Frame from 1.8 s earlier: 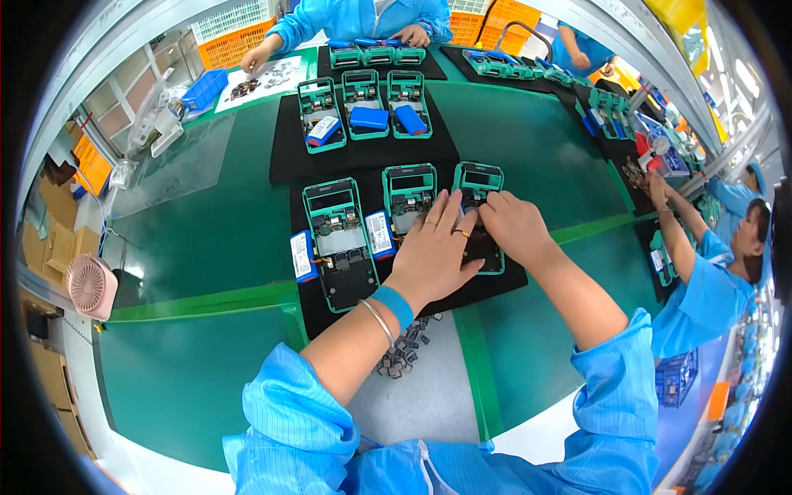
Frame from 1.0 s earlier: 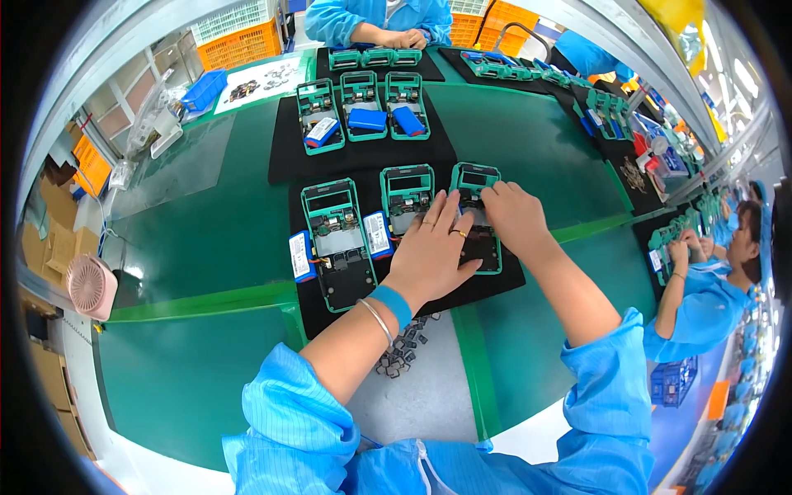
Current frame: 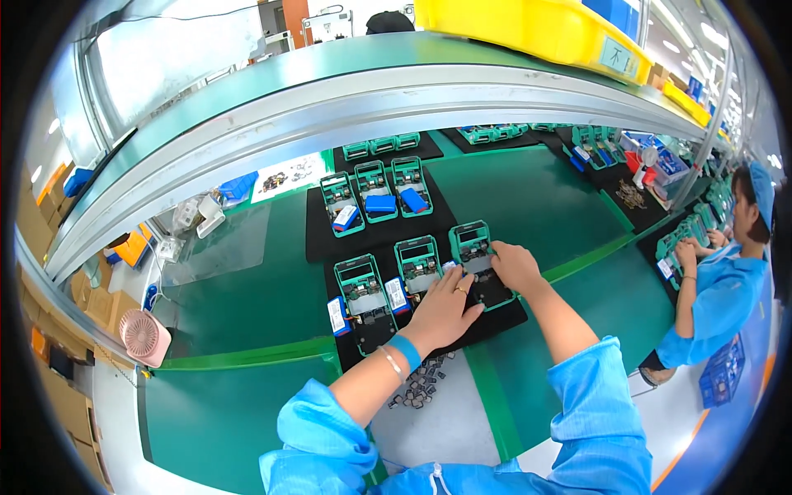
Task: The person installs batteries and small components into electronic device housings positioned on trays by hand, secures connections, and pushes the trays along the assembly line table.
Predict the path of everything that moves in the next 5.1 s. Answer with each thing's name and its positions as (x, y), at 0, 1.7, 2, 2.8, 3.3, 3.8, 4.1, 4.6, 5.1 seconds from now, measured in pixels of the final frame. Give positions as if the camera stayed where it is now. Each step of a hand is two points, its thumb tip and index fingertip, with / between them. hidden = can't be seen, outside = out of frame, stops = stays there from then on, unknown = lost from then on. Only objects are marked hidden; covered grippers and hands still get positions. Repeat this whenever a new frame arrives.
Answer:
black tray of housings: (423, 295) (604, 316) (612, 314) stops
black tray of housings: (377, 210) (377, 210) (377, 210) (379, 222) (386, 249) (402, 288) (398, 293) (398, 293) hidden
black tray of housings: (386, 150) (386, 150) (386, 150) (386, 150) (386, 150) (386, 150) (395, 213) (395, 239) (407, 289)
blue battery pack: hidden hidden hidden hidden (350, 198) (350, 198) (356, 204) (362, 220) (385, 296)
blue battery pack: hidden hidden hidden (397, 199) (397, 199) (397, 199) (405, 203) (409, 231) (438, 287)
blue battery pack: hidden hidden hidden hidden (433, 159) (433, 159) (449, 178) (453, 196) (475, 257)
blue battery pack: (345, 218) (345, 218) (345, 218) (344, 241) (352, 272) (365, 310) (362, 312) (362, 312) hidden
blue battery pack: (380, 204) (380, 204) (380, 204) (385, 211) (396, 235) (409, 263) (408, 261) hidden hidden
blue battery pack: (413, 199) (413, 199) (413, 199) (416, 199) (432, 226) (447, 253) (445, 250) hidden hidden
green device housing: hidden hidden hidden hidden (347, 192) (347, 192) (350, 197) (351, 212) (370, 268)
green device housing: hidden hidden hidden hidden (392, 185) (392, 185) (399, 189) (399, 210) (417, 258)
green device housing: hidden hidden hidden hidden (428, 174) (428, 174) (435, 177) (436, 192) (452, 235)
green device housing: (342, 204) (342, 204) (342, 204) (342, 225) (348, 260) (359, 302) (358, 303) (358, 303) hidden
green device housing: (375, 191) (375, 191) (375, 191) (384, 207) (396, 238) (410, 266) (408, 263) hidden hidden
green device housing: (411, 187) (411, 187) (411, 187) (417, 197) (432, 227) (447, 254) (445, 252) hidden hidden
left hand: (478, 307)/(469, 274) (573, 372)/(547, 344) (514, 374)/(516, 357) (329, 257)/(313, 247) (332, 281)/(330, 278) (330, 309)/(328, 309) (303, 243)/(306, 250) (313, 268)/(315, 264) (338, 334)/(328, 320)
right hand: (495, 256)/(496, 253) (646, 324)/(653, 309) (588, 313)/(588, 291) (454, 239)/(461, 213) (467, 266)/(472, 237) (488, 287)/(491, 268) (486, 204)/(488, 205) (483, 220)/(479, 219) (503, 287)/(502, 279)

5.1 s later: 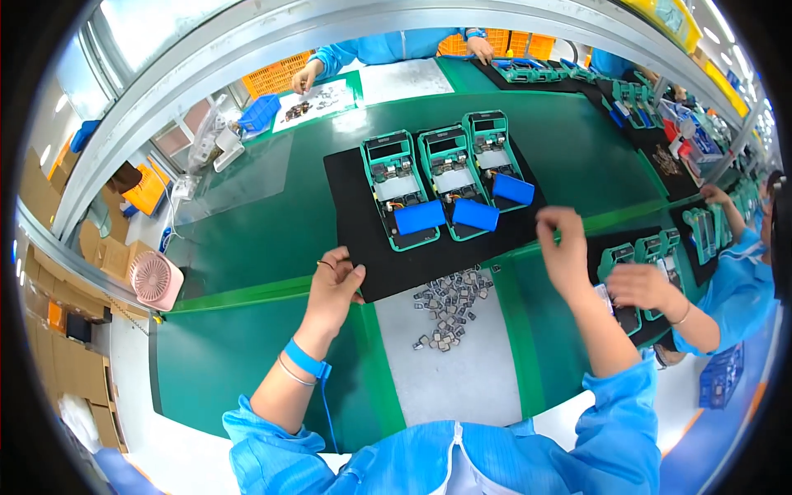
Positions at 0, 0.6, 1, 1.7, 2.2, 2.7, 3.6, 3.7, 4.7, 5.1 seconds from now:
blue battery pack: (418, 218) (410, 217) (338, 220) stops
green device housing: (398, 189) (388, 187) (388, 187) (396, 201) (389, 202) (395, 188) (369, 188) stops
left hand: (356, 265)/(346, 249) (438, 234)/(429, 201) (388, 225)/(377, 203) (439, 262)/(434, 232) (434, 264)/(431, 233) (445, 246)/(433, 199) (488, 234)/(495, 194) (486, 233)/(491, 203) (472, 240)/(457, 199) (473, 242)/(458, 202)
right hand: (538, 228)/(538, 219) (488, 329)/(485, 325) (454, 249)/(452, 244) (436, 206)/(432, 200) (428, 191)/(425, 186) (471, 268)/(476, 265) (494, 307)/(487, 299) (498, 322)/(488, 311) (479, 193)/(481, 189) (475, 190)/(475, 185)

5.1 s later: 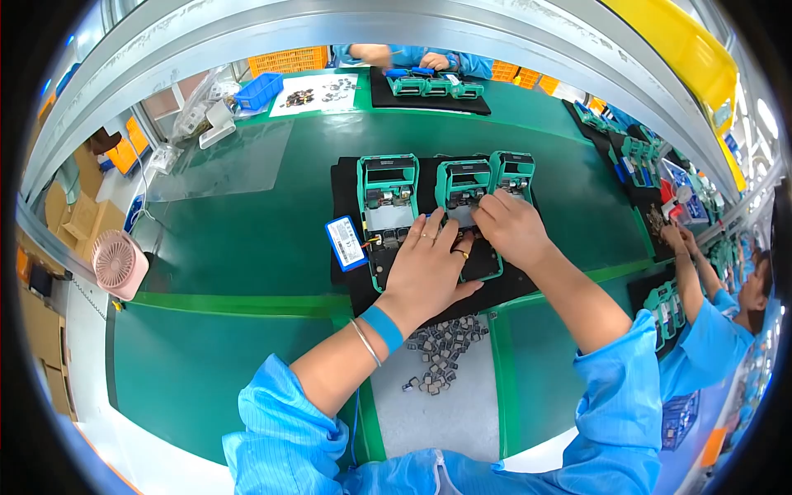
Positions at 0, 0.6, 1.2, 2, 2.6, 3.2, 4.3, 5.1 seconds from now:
blue battery pack: (528, 240) (528, 240) (528, 240) (536, 230) hidden hidden (495, 204) (495, 204)
green device housing: (512, 187) (512, 187) (512, 187) (512, 187) (515, 193) (517, 198) (513, 199) (513, 205)
left hand: (475, 280)/(467, 236) (470, 281)/(465, 234) (447, 276)/(448, 228) (531, 240)/(531, 212) (509, 228)/(507, 206) (507, 249)/(497, 232) (509, 259)/(506, 223) (513, 266)/(511, 236)
right hand: (484, 226)/(486, 222) (478, 211)/(479, 206) (496, 305)/(500, 300) (484, 320)/(485, 315) (494, 320)/(492, 314) (494, 322)/(492, 315) (532, 263)/(534, 263) (523, 215)/(525, 211)

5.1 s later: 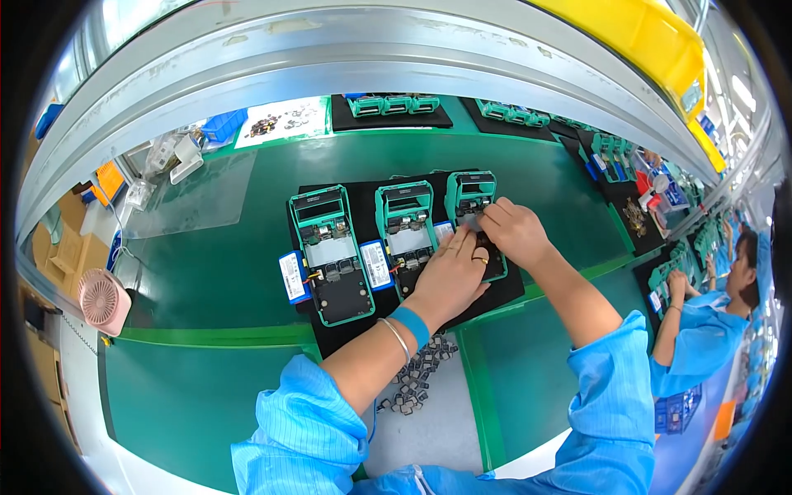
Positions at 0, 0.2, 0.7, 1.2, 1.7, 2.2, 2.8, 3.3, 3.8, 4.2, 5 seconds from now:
black tray of housings: (408, 262) (408, 262) (408, 262) (404, 262) (500, 308) (554, 364) (557, 365) (599, 343) stops
blue battery pack: (295, 277) (295, 277) (295, 277) (287, 277) (408, 304) (496, 362) (496, 361) (552, 348) (561, 364) (571, 366) (571, 366)
blue battery pack: (376, 265) (376, 265) (376, 265) (374, 263) (488, 307) (551, 358) (554, 358) (598, 344) (603, 345) stops
blue battery pack: (444, 233) (444, 233) (444, 233) (453, 239) (547, 296) (596, 345) (615, 338) (630, 332) stops
green device housing: (330, 254) (330, 254) (330, 254) (326, 253) (455, 291) (529, 349) (530, 348) (575, 332) (583, 343) (588, 349) (588, 349)
green device housing: (410, 241) (410, 241) (410, 241) (414, 239) (518, 292) (574, 344) (575, 346) (613, 332) stops
green device housing: (475, 224) (480, 223) (463, 222) (469, 216) (551, 266) (599, 326) (605, 316) (633, 318) (632, 306) stops
left hand: (483, 284)/(477, 254) (486, 284)/(481, 254) (464, 296)/(461, 262) (309, 314)/(306, 313) (416, 357)/(401, 353) (482, 402)/(473, 390) (486, 404)/(478, 393) (539, 386)/(530, 379) (563, 402)/(564, 400) (440, 391)/(444, 379) (343, 312)/(333, 308)
right hand: (489, 231)/(490, 226) (495, 224)/(496, 220) (490, 222)/(499, 214) (498, 221)/(497, 237) (575, 276)/(572, 284) (597, 340)/(611, 315) (571, 322)/(566, 292) (551, 380)/(564, 350) (563, 398)/(571, 379) (467, 405)/(462, 395) (442, 393)/(432, 387)

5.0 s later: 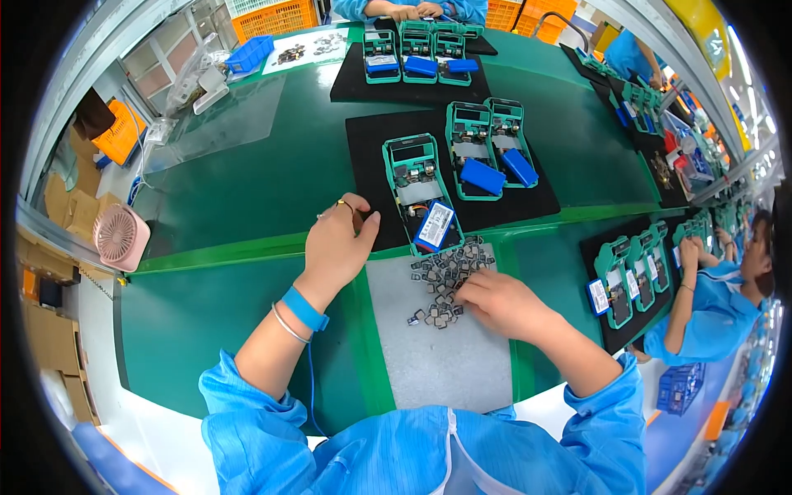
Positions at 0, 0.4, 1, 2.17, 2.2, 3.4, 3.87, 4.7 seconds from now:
blue battery pack: (434, 226) (444, 224) (384, 209) (366, 197) stops
green device housing: (421, 193) (421, 193) (418, 194) (403, 198) (402, 198) (398, 138) stops
left hand: (375, 216)/(365, 213) (458, 241)/(459, 202) (434, 245)/(431, 220) (452, 267)/(444, 234) (452, 267)/(444, 234) (477, 211)/(477, 171) (486, 170)/(484, 150) (443, 149)/(448, 124)
right hand: (473, 309)/(463, 301) (479, 306)/(477, 298) (480, 299)/(484, 294) (451, 210)/(445, 203) (451, 209)/(446, 203) (468, 284)/(473, 277) (474, 297)/(472, 290) (487, 215)/(488, 213)

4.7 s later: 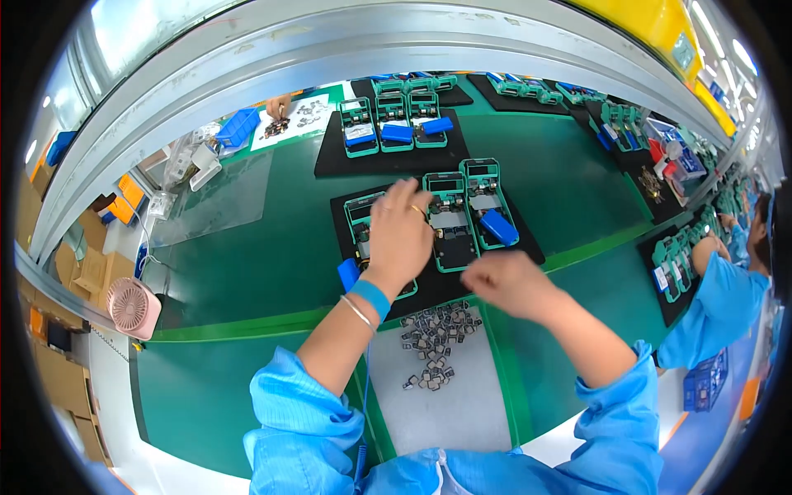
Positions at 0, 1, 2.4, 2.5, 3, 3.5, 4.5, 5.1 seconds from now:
black tray of housings: (433, 245) (433, 245) (407, 264) stops
blue battery pack: (499, 226) (499, 226) (499, 226) (499, 226) (484, 254) (462, 241) (459, 235) hidden
green device housing: (449, 220) (446, 222) (418, 249) (415, 251) (413, 244) stops
green device housing: (488, 204) (488, 204) (488, 204) (488, 204) (488, 204) (485, 238) (479, 243) (480, 245)
left hand: (425, 222)/(426, 197) (460, 276)/(453, 241) (420, 307)/(414, 269) (420, 308)/(413, 269) (485, 274)/(488, 244) (459, 224)/(455, 216) (454, 263)/(463, 237) (488, 317)/(490, 281)
right hand: (470, 283)/(472, 280) (464, 228)/(465, 225) (507, 263)/(509, 250) (496, 302)/(497, 296) (457, 340)/(460, 334) (468, 355)/(469, 351) (489, 251)/(491, 249) (492, 252)/(494, 248)

